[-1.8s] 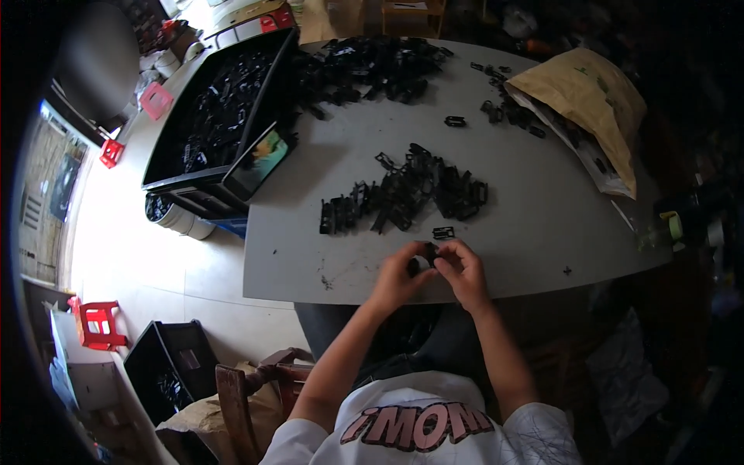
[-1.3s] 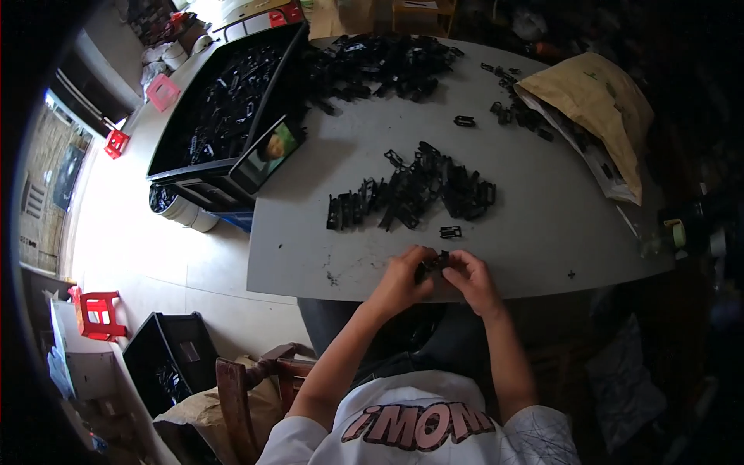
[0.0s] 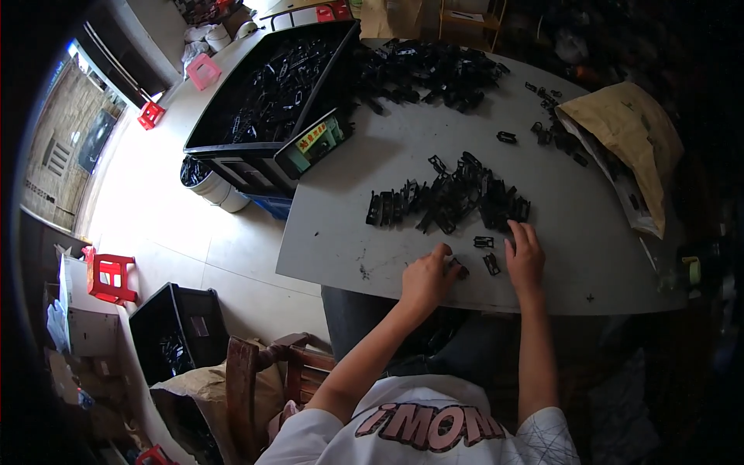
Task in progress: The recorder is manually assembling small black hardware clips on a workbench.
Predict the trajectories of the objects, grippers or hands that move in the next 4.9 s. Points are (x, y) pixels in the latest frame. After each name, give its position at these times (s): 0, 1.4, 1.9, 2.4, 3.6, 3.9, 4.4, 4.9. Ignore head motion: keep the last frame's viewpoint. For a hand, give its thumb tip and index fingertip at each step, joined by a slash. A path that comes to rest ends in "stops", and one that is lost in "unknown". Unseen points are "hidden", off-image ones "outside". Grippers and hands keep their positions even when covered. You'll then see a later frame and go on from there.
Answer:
black clip frame: (492, 265) (492, 265) (492, 265) (492, 265) (456, 266) (456, 274) (454, 274) (463, 275)
black clip frame: hidden (477, 274) (459, 281) (460, 290) hidden hidden hidden hidden
black clip frame: hidden hidden hidden hidden (508, 270) (490, 276) hidden hidden
left hand: (456, 267)/(447, 260) (430, 268)/(437, 255) (442, 272)/(446, 261) (447, 290)/(450, 271) (452, 286)/(458, 271) (437, 280)/(445, 260) (394, 242)/(391, 231) (396, 246)/(394, 237)
right hand: (508, 240)/(511, 222) (475, 277)/(482, 262) (458, 292)/(463, 272) (458, 297)/(465, 286) (504, 275)/(513, 262) (489, 281)/(494, 265) (460, 285)/(459, 266) (468, 285)/(471, 267)

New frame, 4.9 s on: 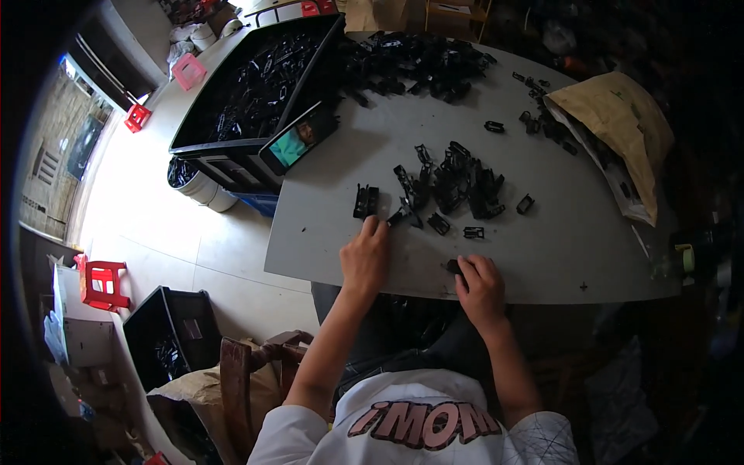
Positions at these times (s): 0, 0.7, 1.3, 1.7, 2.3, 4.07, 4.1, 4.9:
black clip frame: (473, 232) (473, 232) (473, 232) (473, 232) (462, 257) (433, 271) (433, 270) (427, 270)
black clip frame: (453, 266) (426, 276) (440, 300) hidden hidden hidden hidden hidden
long black clip lever: (399, 216) (410, 220) (410, 220) (410, 220) (405, 222) (419, 266) stops
long black clip lever: hidden (400, 273) (417, 297) (425, 311) hidden hidden hidden hidden
left hand: (385, 239)/(382, 230) (412, 269)/(415, 261) (427, 301)/(433, 279) (428, 315)/(435, 297) (411, 240)/(412, 221) (418, 274)/(420, 260) stops
right hand: (459, 277)/(461, 259) (433, 287)/(432, 266) (443, 308)/(445, 283) (457, 286)/(462, 275) (475, 256)/(474, 242) (438, 278)/(436, 260) (438, 279)/(435, 261) (432, 275)/(437, 266)

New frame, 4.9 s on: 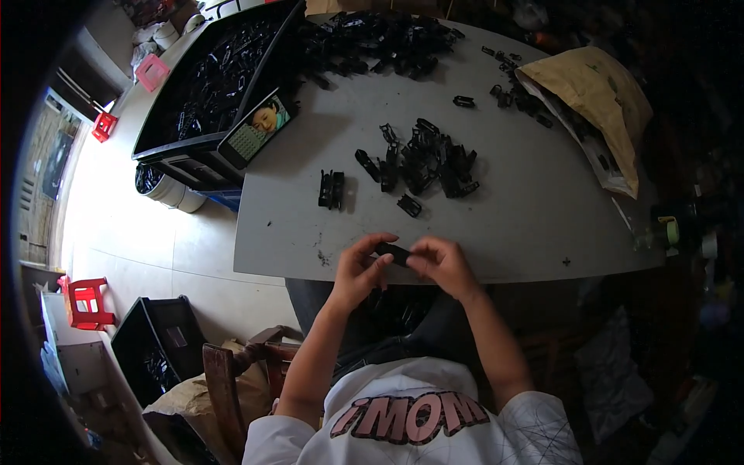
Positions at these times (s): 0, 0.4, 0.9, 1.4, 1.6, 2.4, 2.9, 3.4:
black clip frame: (409, 206) (408, 209) (433, 238) (433, 238) (433, 238) (434, 237) (417, 258) (416, 264)
long black clip lever: (337, 191) (337, 191) (337, 191) (337, 191) (338, 183) (388, 245) (387, 256) (392, 260)
black clip frame: hidden hidden (409, 207) (410, 221) stops
black clip frame: hidden hidden hidden (466, 203) (474, 231) hidden hidden hidden
left hand: (393, 259)/(394, 239) (381, 241)/(382, 237) (398, 219)/(404, 200) (403, 228)/(404, 213) (353, 198)/(340, 189) (389, 249)/(389, 227) (394, 264)/(397, 243) (403, 264)/(405, 249)
right hand: (407, 259)/(411, 250) (412, 218)/(414, 204) (448, 220)/(456, 210) (468, 204)/(473, 193) (477, 231)/(482, 220) (433, 247)/(439, 233) (416, 267)/(415, 249) (411, 273)/(417, 266)

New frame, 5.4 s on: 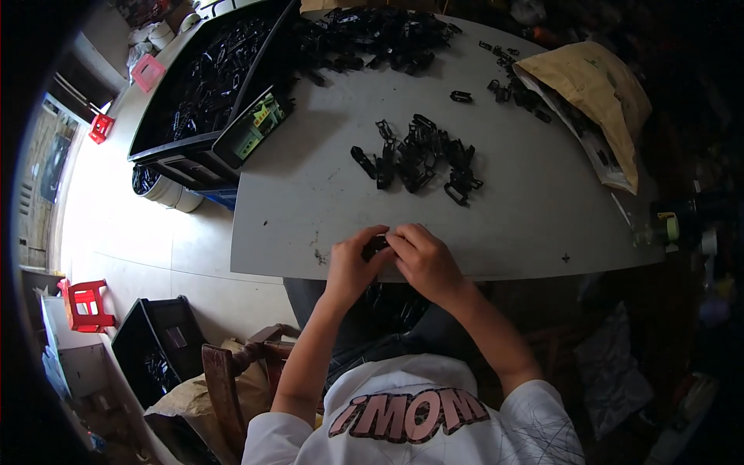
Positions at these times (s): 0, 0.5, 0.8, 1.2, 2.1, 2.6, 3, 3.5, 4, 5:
long black clip lever: (374, 245) (402, 285) hidden hidden hidden hidden hidden hidden hidden hidden
black clip frame: hidden hidden hidden (424, 209) (413, 226) (416, 227) (424, 223) (398, 218) (413, 242) hidden
black clip frame: (456, 194) (456, 194) (458, 191) (459, 194) (445, 225) hidden hidden hidden hidden hidden
long black clip lever: hidden hidden hidden hidden (378, 171) (370, 214) (349, 179) (377, 221) (392, 237) hidden
long black clip lever: hidden hidden hidden hidden hidden (390, 213) (395, 172) stops
black clip frame: hidden hidden hidden hidden hidden (420, 181) (420, 181) (420, 181) (420, 181) (424, 202)
left hand: (385, 247)/(384, 230) (401, 285)/(406, 269) (423, 197)/(423, 193) (420, 214)/(420, 206) (383, 199)/(381, 184) (352, 205)/(355, 209) (348, 191)/(344, 182) (381, 226)/(380, 212) (396, 246)/(395, 226) (423, 214)/(424, 195)
right hand: (396, 255)/(390, 237) (434, 233)/(443, 224) (446, 208)/(452, 197) (454, 207)/(460, 195) (450, 234)/(449, 216) (425, 236)/(423, 221) (427, 233)/(429, 215) (412, 229)/(406, 210) (417, 251)/(420, 240) (475, 208)/(471, 202)

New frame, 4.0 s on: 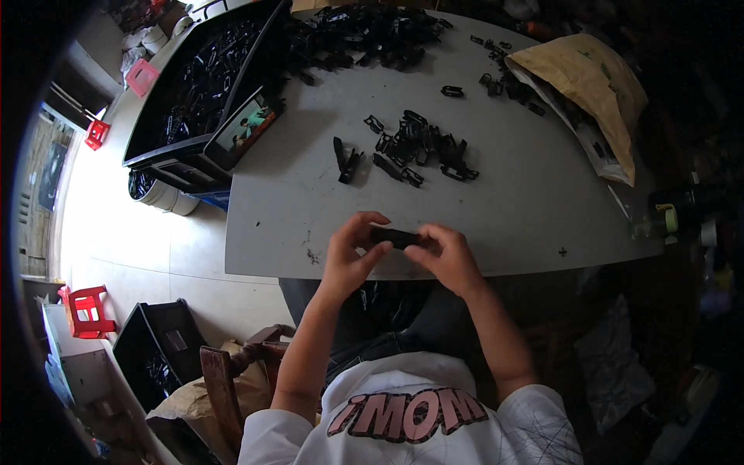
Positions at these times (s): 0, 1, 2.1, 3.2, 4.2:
long black clip lever: (387, 167) (387, 167) (358, 208) (348, 220) hidden
black clip frame: (412, 177) (416, 198) hidden hidden hidden
black clip frame: hidden (464, 206) (404, 217) hidden hidden
left hand: (388, 243)/(386, 223) (416, 211)/(417, 191) (352, 205)/(354, 195) (359, 200)/(353, 203) (384, 197)/(379, 189)
right hand: (409, 248)/(413, 237) (469, 203)/(465, 197) (416, 225)/(410, 208) (407, 184)/(413, 173) (446, 210)/(449, 201)

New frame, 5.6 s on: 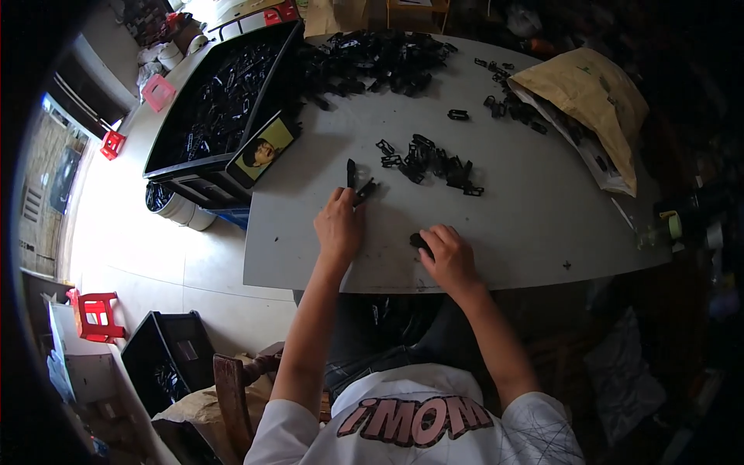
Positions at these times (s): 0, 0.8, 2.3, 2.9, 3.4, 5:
black clip frame: (420, 242) (401, 240) hidden hidden hidden hidden
long black clip lever: (364, 192) (386, 242) hidden hidden hidden hidden
long black clip lever: (351, 174) (351, 174) (349, 174) (356, 222) (370, 232) (378, 243)
left hand: (360, 206)/(355, 201) (400, 248)/(393, 245) (368, 199)/(366, 179) (355, 227)/(352, 212) (369, 239)/(367, 223) (375, 242)/(376, 236)
right hand: (423, 251)/(425, 234) (409, 252)/(408, 233) (454, 207)/(463, 196) (460, 231)/(453, 216) (442, 243)/(450, 226) (403, 235)/(401, 225)

